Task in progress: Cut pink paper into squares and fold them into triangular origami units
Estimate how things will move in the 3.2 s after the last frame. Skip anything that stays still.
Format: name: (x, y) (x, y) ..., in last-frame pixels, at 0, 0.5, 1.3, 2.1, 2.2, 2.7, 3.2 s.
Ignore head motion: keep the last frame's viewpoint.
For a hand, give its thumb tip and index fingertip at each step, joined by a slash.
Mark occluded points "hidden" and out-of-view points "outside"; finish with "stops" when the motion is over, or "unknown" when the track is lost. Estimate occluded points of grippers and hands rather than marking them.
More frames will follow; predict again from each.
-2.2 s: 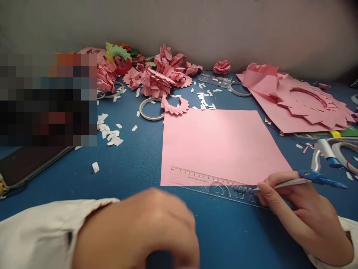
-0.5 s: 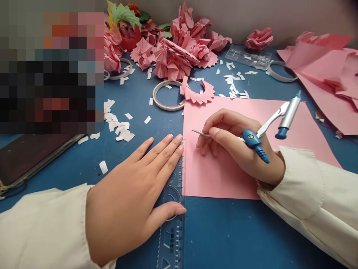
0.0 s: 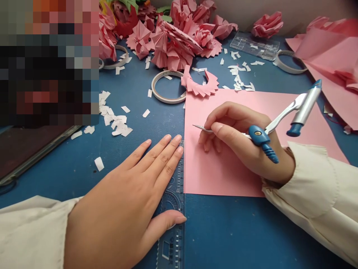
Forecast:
clear plastic stencil ruler: (173, 205) (173, 205) (174, 203) (172, 200) (172, 200) (172, 201) outside
blue and silver drawing compass: (264, 133) (264, 132) (259, 131) (254, 133) (253, 132) (251, 133) outside
left hand: (194, 202)/(183, 152) (196, 204)/(185, 152) (198, 200)/(196, 149) (183, 203)/(187, 150) (183, 204)/(187, 149) (187, 202)/(182, 152) (192, 191)/(173, 155)
right hand: (208, 127)/(212, 130) (206, 129)/(212, 130) (202, 126)/(213, 131) (194, 134)/(223, 148) (196, 131)/(224, 147) (196, 134)/(223, 148) (289, 131)/(296, 160)

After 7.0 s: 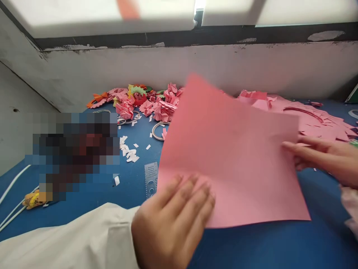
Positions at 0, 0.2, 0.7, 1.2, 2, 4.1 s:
pink paper sheet: (232, 161) (227, 170) (223, 168) (219, 167) (218, 164) (218, 164)
clear plastic stencil ruler: (152, 193) (152, 193) (152, 193) (156, 211) (183, 170) hidden
left hand: (197, 224)/(210, 197) (189, 188)/(197, 181) (195, 187)/(170, 177) (154, 184)/(150, 170) (134, 129)/(118, 154) unknown
right hand: (269, 146)/(273, 148) (258, 156)/(263, 154) (253, 155)/(259, 151) (250, 152)/(256, 148) (251, 149)/(257, 143) unknown

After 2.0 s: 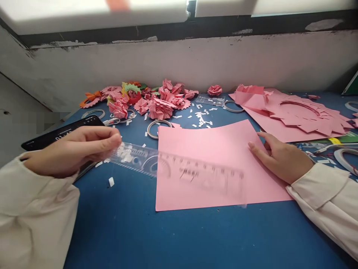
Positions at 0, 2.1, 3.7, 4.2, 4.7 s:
clear plastic stencil ruler: (176, 170) hidden (194, 220) (207, 220) (204, 219)
blue and silver drawing compass: hidden hidden (218, 178) (203, 193) (200, 192)

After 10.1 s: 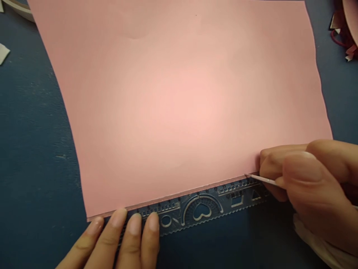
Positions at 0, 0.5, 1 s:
clear plastic stencil ruler: hidden (230, 202) (264, 204)

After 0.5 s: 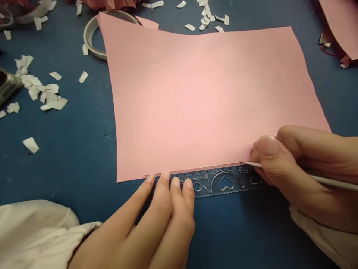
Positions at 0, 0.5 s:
clear plastic stencil ruler: (224, 180) (252, 181)
left hand: (172, 225)/(192, 195) (244, 233)/(237, 191)

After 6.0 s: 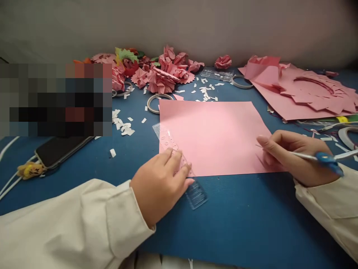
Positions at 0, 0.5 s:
clear plastic stencil ruler: (178, 163) (162, 180)
blue and silver drawing compass: (319, 158) (241, 131)
left hand: (190, 174)/(187, 167) (167, 172)/(165, 137)
right hand: (255, 139)/(262, 150) (197, 135)/(200, 141)

